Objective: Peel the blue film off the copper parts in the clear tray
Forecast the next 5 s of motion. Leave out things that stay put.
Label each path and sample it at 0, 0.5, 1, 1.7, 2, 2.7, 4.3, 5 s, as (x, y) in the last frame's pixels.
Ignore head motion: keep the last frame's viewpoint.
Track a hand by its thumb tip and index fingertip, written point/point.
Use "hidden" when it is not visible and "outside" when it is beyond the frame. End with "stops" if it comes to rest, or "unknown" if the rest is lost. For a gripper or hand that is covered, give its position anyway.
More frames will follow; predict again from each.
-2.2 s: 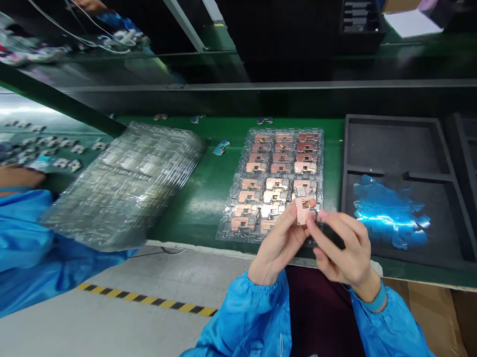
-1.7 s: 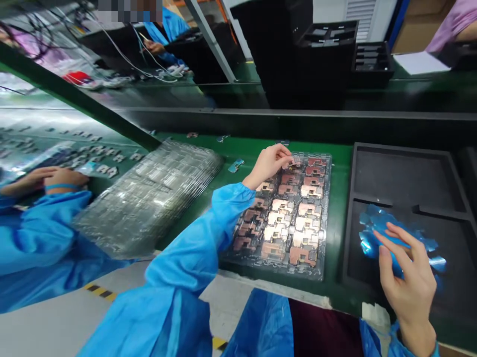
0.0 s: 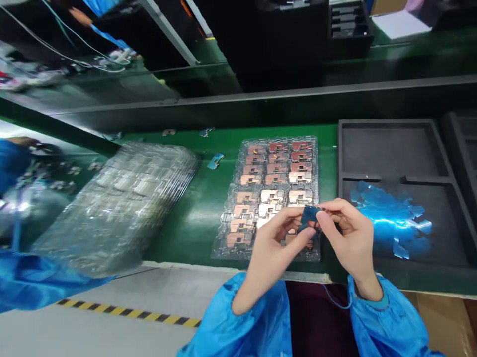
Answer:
copper plate part: (309, 216) (315, 234) (310, 249) (306, 246) (300, 230) (298, 211) (276, 156) (277, 155)
copper plate part: (206, 131) (206, 131) (206, 131) (206, 131) (206, 131) (206, 131) (206, 131) (228, 113)
blue film piece: (309, 216) (316, 233) (309, 251) (307, 254) (302, 249) (396, 230) hidden hidden
left hand: (317, 231)/(313, 217) (317, 237)/(315, 237) (304, 246)/(313, 234) (304, 246)/(309, 237) (297, 231)/(303, 226) (293, 206)/(293, 204) (274, 162)/(280, 160) (239, 125)/(237, 119)
right hand: (316, 212)/(314, 211) (323, 224)/(320, 234) (328, 235)/(318, 217) (323, 251)/(309, 250) (314, 265)/(307, 267) (384, 216)/(384, 209) (353, 213)/(345, 211) (353, 217)/(347, 212)

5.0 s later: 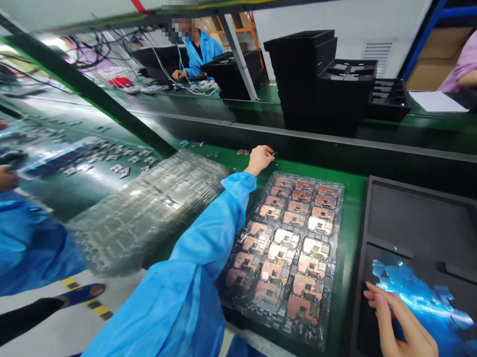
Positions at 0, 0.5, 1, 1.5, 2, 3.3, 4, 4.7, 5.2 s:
copper plate part: (273, 154) (339, 332) outside outside outside (309, 287) (300, 207) stops
copper plate part: (243, 152) (243, 152) (243, 152) (243, 152) (243, 152) (243, 152) (243, 152) (258, 153) (266, 153)
blue film piece: hidden (331, 291) (338, 300) (333, 307) (329, 331) (420, 304) (406, 290) hidden hidden
left hand: (276, 160)/(276, 155) (335, 308)/(329, 290) (338, 313)/(336, 298) (329, 313)/(330, 295) (329, 330)/(329, 305) (311, 274)/(310, 265) (299, 205)/(303, 207) unknown
right hand: (377, 303)/(369, 290) (338, 287)/(335, 278) (350, 295)/(340, 294) (346, 300)/(338, 296) (346, 330)/(335, 323) (406, 294)/(411, 278) (396, 297)/(397, 278) (393, 300)/(397, 280) (396, 297)/(399, 281)

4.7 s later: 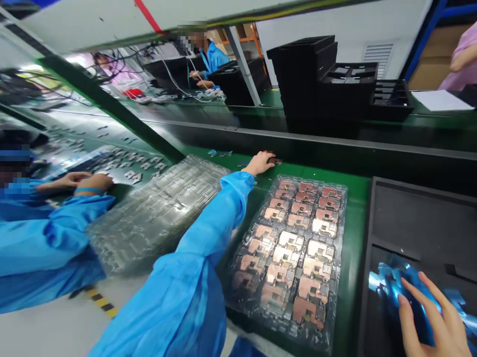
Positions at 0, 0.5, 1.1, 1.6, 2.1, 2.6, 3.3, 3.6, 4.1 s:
copper plate part: (266, 165) (270, 156) (302, 221) stops
copper plate part: (243, 164) (243, 164) (243, 164) (243, 164) (256, 163) (272, 202) hidden hidden hidden
blue film piece: hidden hidden hidden hidden hidden (277, 197) (335, 319) (338, 330) (326, 342)

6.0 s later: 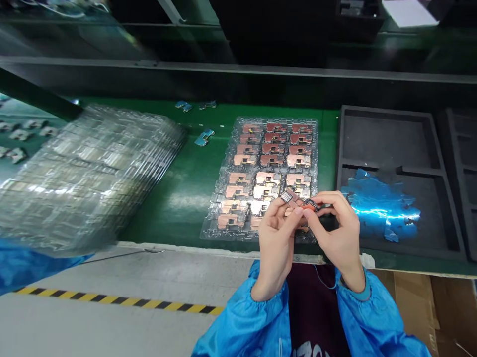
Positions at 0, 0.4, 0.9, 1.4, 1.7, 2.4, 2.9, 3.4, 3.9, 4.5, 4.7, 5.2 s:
copper plate part: (297, 202) (301, 205) (303, 205) (299, 205) (299, 207) (247, 138) (252, 129) stops
copper plate part: (208, 104) (208, 104) (208, 104) (208, 104) (208, 104) (208, 104) (208, 104) (208, 104) (226, 63) (306, 199) (312, 212) (311, 219)
blue film piece: hidden hidden hidden hidden hidden hidden hidden hidden (234, 86) (305, 202) (310, 212) (308, 215)
left hand: (307, 206)/(296, 203) (310, 207)/(299, 204) (313, 207)/(301, 207) (309, 204)/(296, 206) (310, 205)/(297, 205) (243, 141)/(256, 135) (250, 130)/(256, 126) (234, 113)/(243, 109) (240, 98)/(241, 98) (313, 210)/(308, 197) (306, 208)/(309, 199) (305, 211)/(310, 201)
right hand: (309, 210)/(310, 204) (321, 203)/(314, 208) (325, 200)/(316, 209) (320, 204)/(308, 204) (316, 205)/(310, 202) (353, 201)/(341, 185) (359, 195)/(350, 188) (354, 202)/(349, 193) (353, 201)/(348, 195) (313, 190)/(309, 196) (318, 192)/(310, 199) (320, 202)/(310, 192)

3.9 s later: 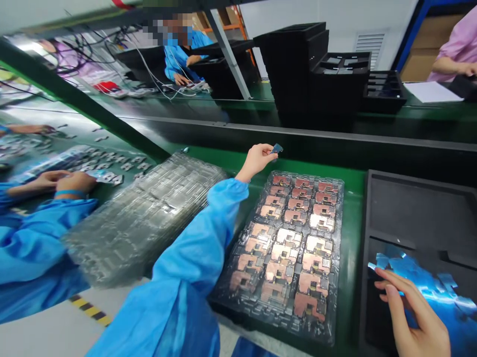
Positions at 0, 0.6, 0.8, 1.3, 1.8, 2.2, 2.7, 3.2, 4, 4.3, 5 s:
copper plate part: (277, 150) (335, 316) (341, 337) (339, 343) (332, 326) (323, 308) (314, 290) (337, 304) (283, 188) (281, 189) (279, 191)
blue film piece: (277, 150) (329, 296) (335, 312) (333, 318) (327, 319) (319, 315) (442, 331) hidden hidden hidden hidden
left hand: (279, 159)/(279, 157) (339, 312)/(333, 288) (332, 311)/(334, 288) (331, 315)/(334, 287) (325, 310)/(326, 303) (317, 289)/(323, 284) (306, 271)/(309, 267) (339, 303)/(332, 294) (280, 192)/(281, 187) (280, 189)/(282, 190) (286, 173)/(292, 168)
right hand: (386, 291)/(378, 277) (341, 282)/(334, 286) (346, 286)/(336, 289) (348, 303)/(337, 288) (337, 315)/(326, 320) (331, 344)/(321, 351) (428, 311)/(422, 296) (338, 300)/(337, 292) (376, 290)/(368, 271) (370, 288)/(361, 276) (373, 291)/(363, 285)

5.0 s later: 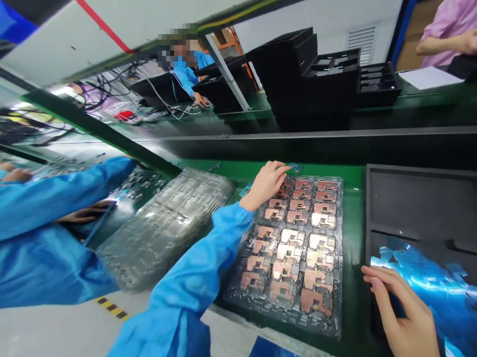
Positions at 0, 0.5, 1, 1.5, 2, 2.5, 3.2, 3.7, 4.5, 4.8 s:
copper plate part: (294, 167) (297, 155) (341, 298) (335, 297) (340, 319) (337, 320) (323, 297) (322, 286) (333, 287) (342, 290)
blue film piece: hidden (296, 155) (340, 294) (335, 292) (339, 314) (337, 315) (321, 314) (452, 318) hidden hidden
left hand: (285, 175)/(292, 170) (295, 163)/(295, 164) (343, 313)/(338, 289) (340, 310)/(333, 295) (338, 314)/(340, 316) (337, 328)/(334, 318) (320, 293)/(326, 288) (319, 280)/(323, 278) (335, 289)/(333, 292) (348, 299)/(337, 309)
right hand: (375, 282)/(365, 277) (378, 281)/(367, 277) (352, 276)/(344, 273) (348, 281)/(338, 276) (351, 288)/(341, 278) (344, 304)/(339, 304) (338, 343)/(324, 353) (436, 300)/(432, 281) (348, 293)/(339, 290) (340, 291)/(343, 289)

